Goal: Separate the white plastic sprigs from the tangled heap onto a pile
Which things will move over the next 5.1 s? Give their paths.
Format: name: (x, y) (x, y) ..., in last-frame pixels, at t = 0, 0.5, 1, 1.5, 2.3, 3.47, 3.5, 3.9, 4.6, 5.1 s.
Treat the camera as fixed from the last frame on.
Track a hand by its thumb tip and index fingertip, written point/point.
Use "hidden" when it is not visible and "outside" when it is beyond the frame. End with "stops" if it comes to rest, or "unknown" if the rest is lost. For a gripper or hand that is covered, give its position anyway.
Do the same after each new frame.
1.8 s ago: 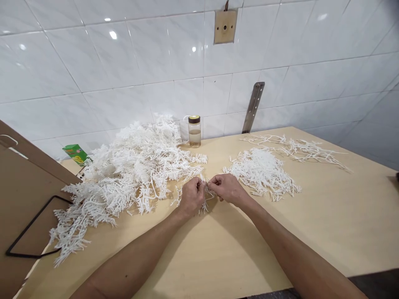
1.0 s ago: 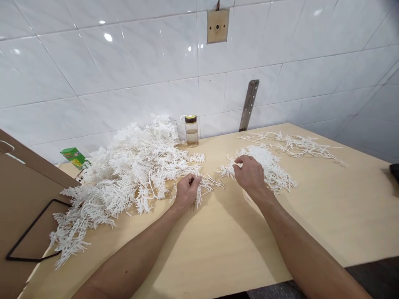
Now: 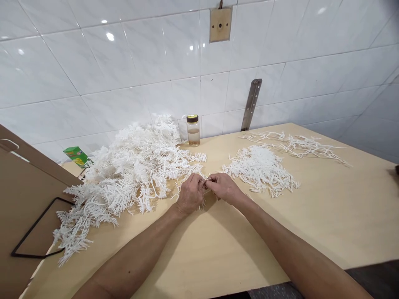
white plastic sprig: (203, 189) (203, 189) (203, 191) (202, 187) (201, 188) (208, 181) (208, 180) (203, 177) stops
left hand: (203, 180)/(203, 186) (204, 176)/(201, 185) (203, 176)/(202, 183) (201, 175)/(199, 183) (199, 170)/(203, 175) (207, 181)/(205, 180) (207, 180)/(206, 181) (208, 178)/(207, 182) (209, 178)/(203, 186) (210, 180)/(204, 187)
right hand: (209, 184)/(210, 189) (207, 179)/(211, 182) (202, 180)/(208, 182) (210, 180)/(211, 180) (211, 180)/(217, 189) (209, 173)/(209, 178) (209, 173)/(210, 177) (208, 173)/(209, 180) (209, 179)/(207, 180) (213, 181)/(208, 184)

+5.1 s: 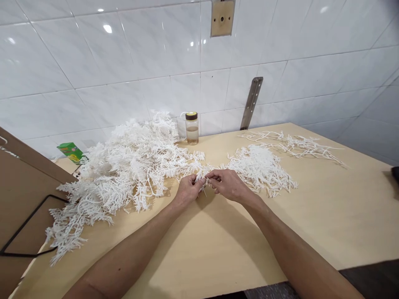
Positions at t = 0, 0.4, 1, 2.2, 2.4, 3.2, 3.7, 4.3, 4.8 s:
left hand: (208, 178)/(201, 186) (209, 181)/(200, 188) (204, 178)/(198, 186) (202, 177)/(197, 185) (202, 175)/(199, 182) (202, 178)/(201, 186) (199, 179)/(196, 185) (202, 176)/(196, 184) (203, 175)/(197, 184)
right hand: (211, 180)/(205, 183) (213, 179)/(209, 183) (208, 175)/(213, 186) (226, 171)/(225, 173) (232, 167)/(232, 167) (208, 181)/(207, 186) (208, 181)/(207, 185) (211, 179)/(211, 183) (204, 177)/(209, 185)

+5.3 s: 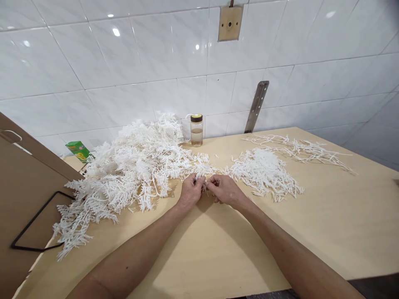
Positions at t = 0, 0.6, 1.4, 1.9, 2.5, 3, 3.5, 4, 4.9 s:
right hand: (207, 184)/(209, 189) (205, 186)/(207, 189) (205, 183)/(208, 187) (205, 180)/(205, 183) (205, 185)/(206, 186) (206, 181)/(206, 185) (219, 179)/(219, 180) (207, 181)/(207, 184) (208, 187)/(206, 189)

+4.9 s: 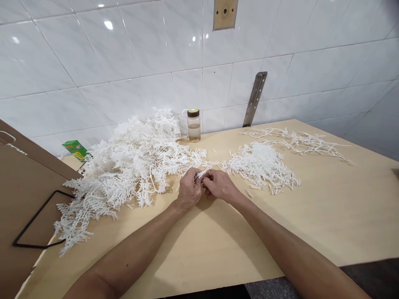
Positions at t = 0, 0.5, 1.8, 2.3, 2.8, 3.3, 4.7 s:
white plastic sprig: (201, 174) (199, 171) (198, 172) (193, 168) (195, 170) (196, 171) (208, 181)
left hand: (201, 176)/(202, 178) (204, 170)/(200, 174) (201, 169)/(198, 174) (199, 168)/(197, 170) (200, 166)/(199, 171) (203, 170)/(204, 174) (210, 178)/(205, 181)
right hand: (205, 182)/(203, 184) (213, 175)/(214, 177) (207, 178)/(209, 177) (247, 165)/(241, 160) unknown

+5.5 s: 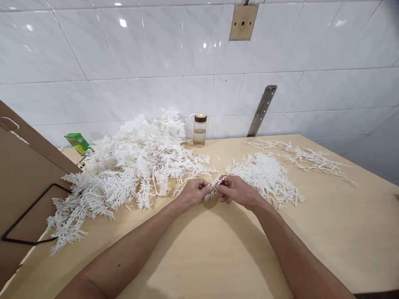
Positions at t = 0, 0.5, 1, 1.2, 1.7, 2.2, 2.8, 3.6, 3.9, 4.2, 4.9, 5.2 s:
white plastic sprig: (211, 189) (212, 191) (208, 188) (208, 189) (206, 190) (206, 188) (206, 188) (206, 190) (206, 188) (199, 184) (204, 185) (204, 185)
left hand: (216, 187)/(211, 191) (215, 189)/(208, 194) (213, 182)/(206, 188) (212, 182)/(206, 188) (208, 186)/(204, 192) (210, 181)/(205, 187) (208, 182)/(205, 187) (211, 182)/(205, 187) (207, 184)/(205, 189) (201, 180)/(199, 186) (208, 177)/(204, 185) (205, 180)/(203, 185)
right hand: (216, 188)/(218, 191) (226, 182)/(223, 183) (212, 183)/(212, 188) (212, 183)/(212, 188) (219, 183)/(219, 186) (238, 171)/(238, 171) (209, 185)/(211, 191) (209, 185)/(213, 191) (210, 190)/(212, 192) (220, 187)/(219, 190) (208, 184)/(207, 187) (209, 184)/(208, 188)

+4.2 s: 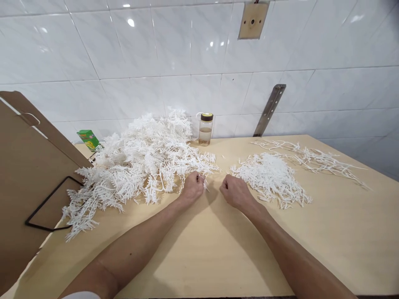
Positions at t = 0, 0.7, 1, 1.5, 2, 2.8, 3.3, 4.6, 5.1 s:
left hand: (207, 178)/(204, 184) (214, 175)/(209, 182) (211, 178)/(208, 183) (211, 173)/(206, 181) (213, 175)/(208, 182) (203, 168)/(200, 174) (207, 172)/(206, 177) (213, 177)/(209, 182) (211, 176)/(208, 182)
right hand: (225, 185)/(224, 189) (213, 181)/(213, 185) (214, 182)/(213, 186) (238, 173)/(237, 171) (214, 188)/(210, 190) (212, 187)/(210, 190) (206, 180)/(206, 181) (213, 185)/(214, 188) (212, 184)/(213, 188)

